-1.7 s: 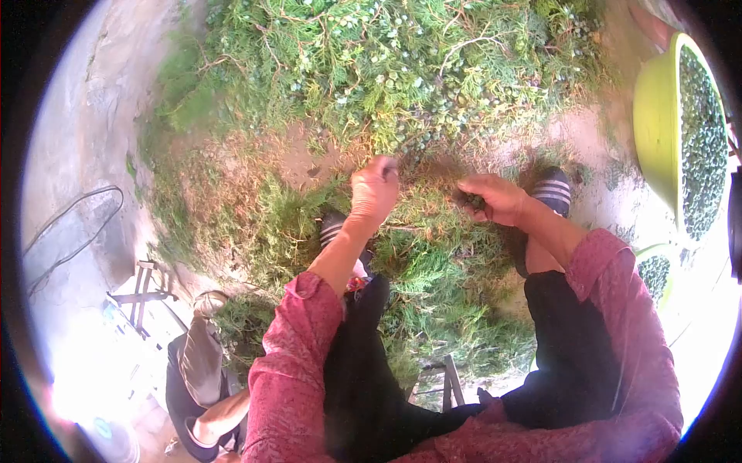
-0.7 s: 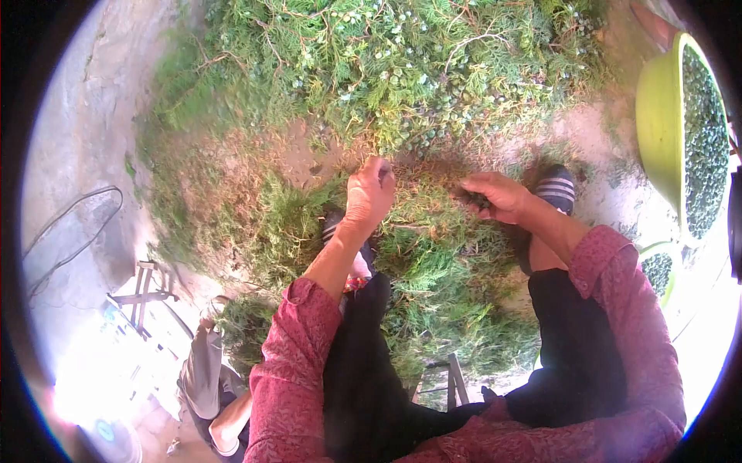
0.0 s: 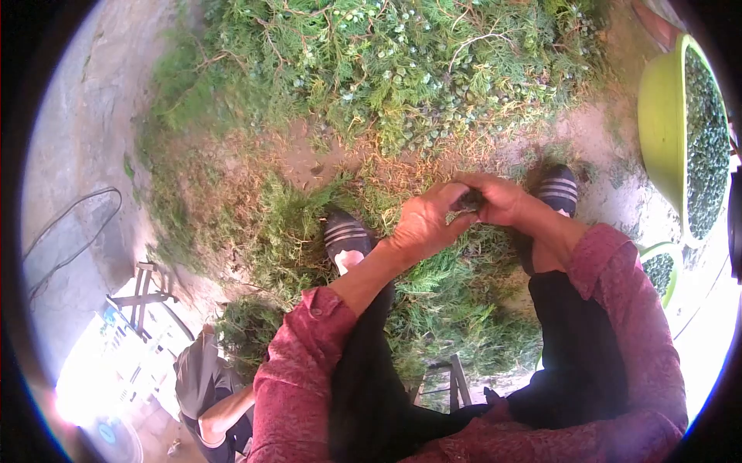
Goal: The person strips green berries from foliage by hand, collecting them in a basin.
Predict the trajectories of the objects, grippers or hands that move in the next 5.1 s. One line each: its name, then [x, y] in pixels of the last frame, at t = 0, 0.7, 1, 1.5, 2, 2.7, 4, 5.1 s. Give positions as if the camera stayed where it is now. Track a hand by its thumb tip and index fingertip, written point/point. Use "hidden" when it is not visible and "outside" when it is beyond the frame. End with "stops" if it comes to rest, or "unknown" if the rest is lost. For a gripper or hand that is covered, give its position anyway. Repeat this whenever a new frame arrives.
handful of green berries: [468, 200] [480, 196] [485, 197] [492, 196] [490, 195] [491, 190] [637, 379] hidden
left hand: [466, 207]/[465, 194] [466, 198]/[460, 184] [448, 171]/[442, 144] [430, 173]/[427, 168] [428, 157]/[423, 150] [447, 169]/[445, 156] [283, 434]/[279, 423] outside/[300, 457]
right hand: [459, 173]/[449, 186] [471, 170]/[463, 185] [474, 180]/[471, 187] [480, 177]/[479, 186] [480, 179]/[479, 188] [485, 170]/[477, 182] [650, 377]/[649, 372] [606, 391]/[601, 390]

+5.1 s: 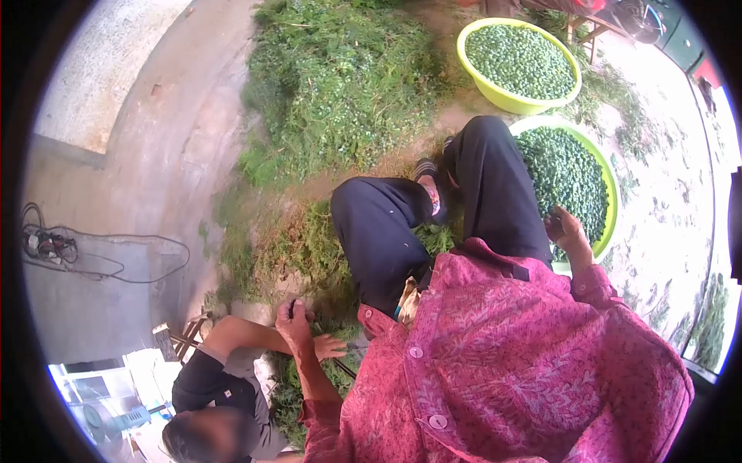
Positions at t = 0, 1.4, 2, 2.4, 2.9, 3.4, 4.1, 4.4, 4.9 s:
cypress sprig with berries: hidden hidden hidden hidden hidden hidden [340, 128] [380, 166] [387, 161]
left hand: [299, 303]/[300, 302] [289, 296]/[288, 292] [281, 249]/[281, 248] [312, 177]/[311, 178] [357, 164]/[356, 164] [372, 168]/[370, 169] [377, 179]/[375, 181] [377, 178]/[375, 179] [378, 172]/[376, 174]
right hand: [559, 205]/[554, 209] [540, 230]/[537, 221] [541, 161]/[537, 165] [411, 112]/[414, 117] [356, 141]/[354, 134] [366, 138]/[363, 129] [355, 123]/[353, 121] [404, 165]/[401, 163] [393, 140]/[393, 136]

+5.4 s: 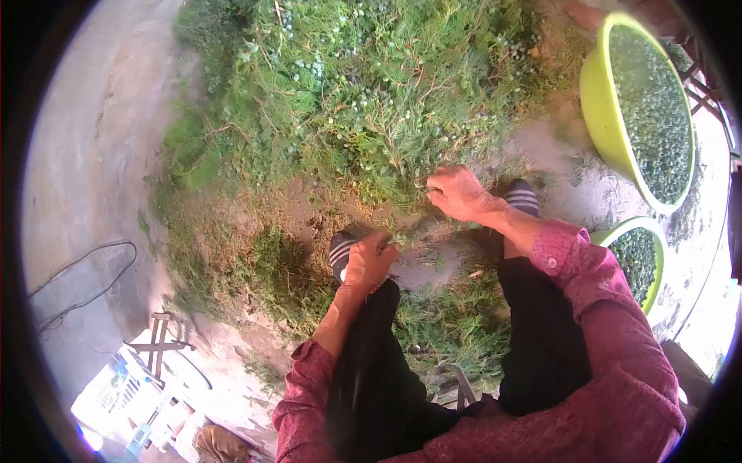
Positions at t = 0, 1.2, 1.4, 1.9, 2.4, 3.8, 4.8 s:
cypress sprig with berries: [410, 226] outside outside [279, 444] [270, 462] outside outside
left hand: [394, 248]/[389, 238] outside outside [182, 429]/[192, 413] outside/[196, 448] outside outside
right hand: [435, 195]/[437, 193] outside outside/[415, 395] outside/[420, 421] outside/[346, 430] unknown

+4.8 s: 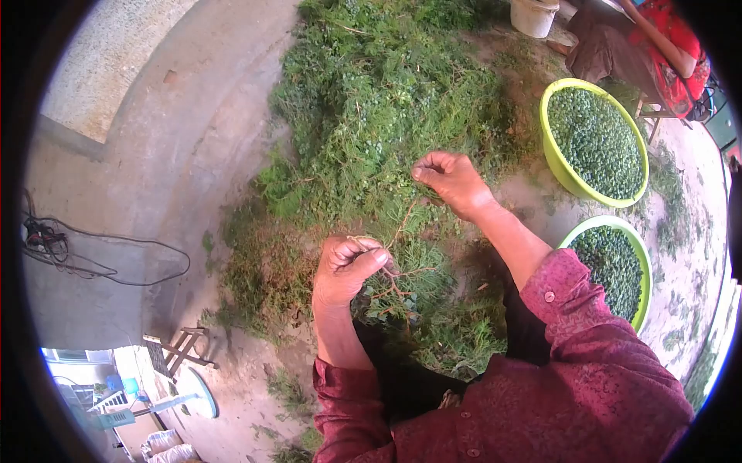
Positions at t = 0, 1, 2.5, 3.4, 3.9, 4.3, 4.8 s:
cypress sprig with berries: [398, 264] [384, 260] [381, 250] [360, 265] [370, 271] [369, 275] [334, 276]
left hand: [382, 255]/[385, 259] [383, 215]/[383, 219] [371, 256]/[374, 261] [342, 255]/[343, 263] [357, 256]/[363, 262] [345, 255]/[352, 261] [285, 255]/[297, 261]
right hand: [415, 174]/[416, 173] [404, 198]/[397, 197] [411, 172]/[405, 178] [408, 182]/[403, 179] [382, 198]/[371, 193] [380, 222]/[381, 218] [391, 213]/[396, 213]

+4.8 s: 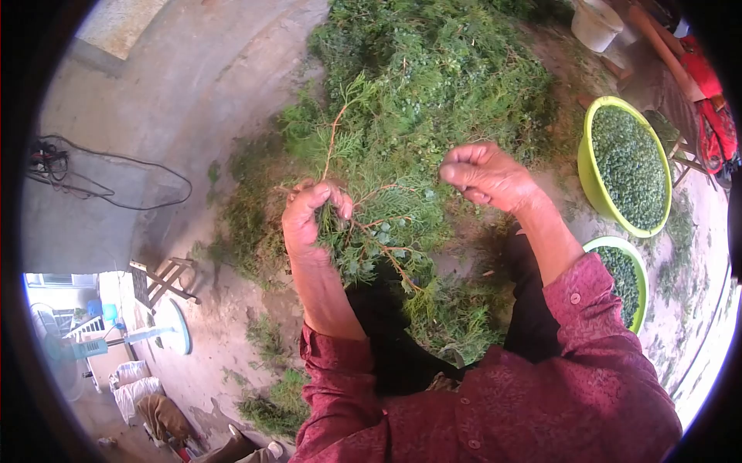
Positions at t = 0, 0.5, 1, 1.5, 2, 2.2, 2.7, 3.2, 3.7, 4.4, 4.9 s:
cypress sprig with berries: [369, 226] [371, 227] [342, 219] [381, 188] [391, 168] [394, 161] [407, 221] [392, 203] [371, 197] [371, 192] [382, 199]
left hand: [316, 190]/[329, 200] [323, 188]/[331, 199] [290, 179]/[299, 183] [338, 162]/[337, 155] [379, 162]/[378, 159] [405, 167]/[405, 168] [420, 189]/[401, 171] [380, 166]/[378, 170] [330, 155]/[328, 157] [352, 156]/[352, 172] [363, 160]/[360, 157]
right hand: [448, 170]/[448, 173] [420, 208]/[421, 200] [461, 162]/[468, 168] [434, 169]/[427, 171] [407, 198]/[408, 167] [411, 184]/[408, 179] [427, 193]/[425, 184] [459, 146]/[450, 149] [431, 186]/[432, 190] [403, 196]/[410, 189] [406, 183]/[418, 188]

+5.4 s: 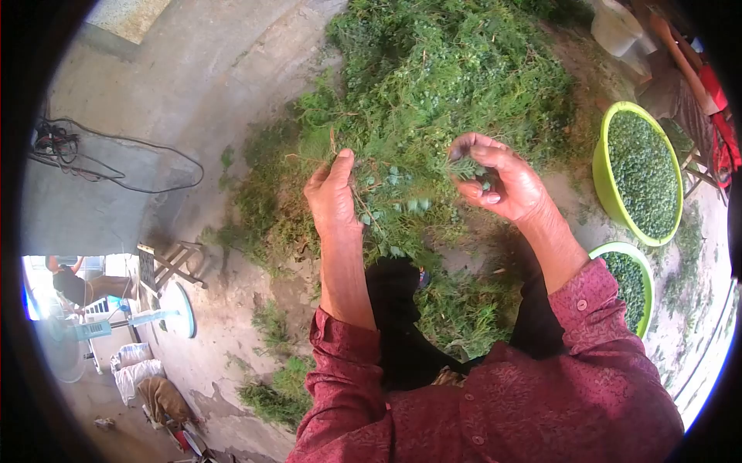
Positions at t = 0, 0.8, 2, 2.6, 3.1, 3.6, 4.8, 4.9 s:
cypress sprig with berries: [380, 194] [416, 185] [410, 196] [415, 197] [411, 207] [377, 210] [422, 215] [419, 214]
handful of green berries: [480, 177] [490, 160] [472, 194] hidden hidden [488, 221] hidden hidden
left hand: [344, 153]/[344, 155] [396, 152]/[395, 155] [381, 152]/[390, 147] [392, 150]/[399, 147] [396, 153]/[400, 155] [346, 153]/[348, 152] [410, 149]/[411, 150] [396, 147]/[397, 149]
right hand: [472, 147]/[460, 153] [482, 126]/[479, 143] [452, 170]/[453, 180] [440, 185]/[436, 162] [435, 198]/[430, 180] [469, 208]/[460, 223] [439, 199]/[438, 190] [442, 201]/[440, 198]

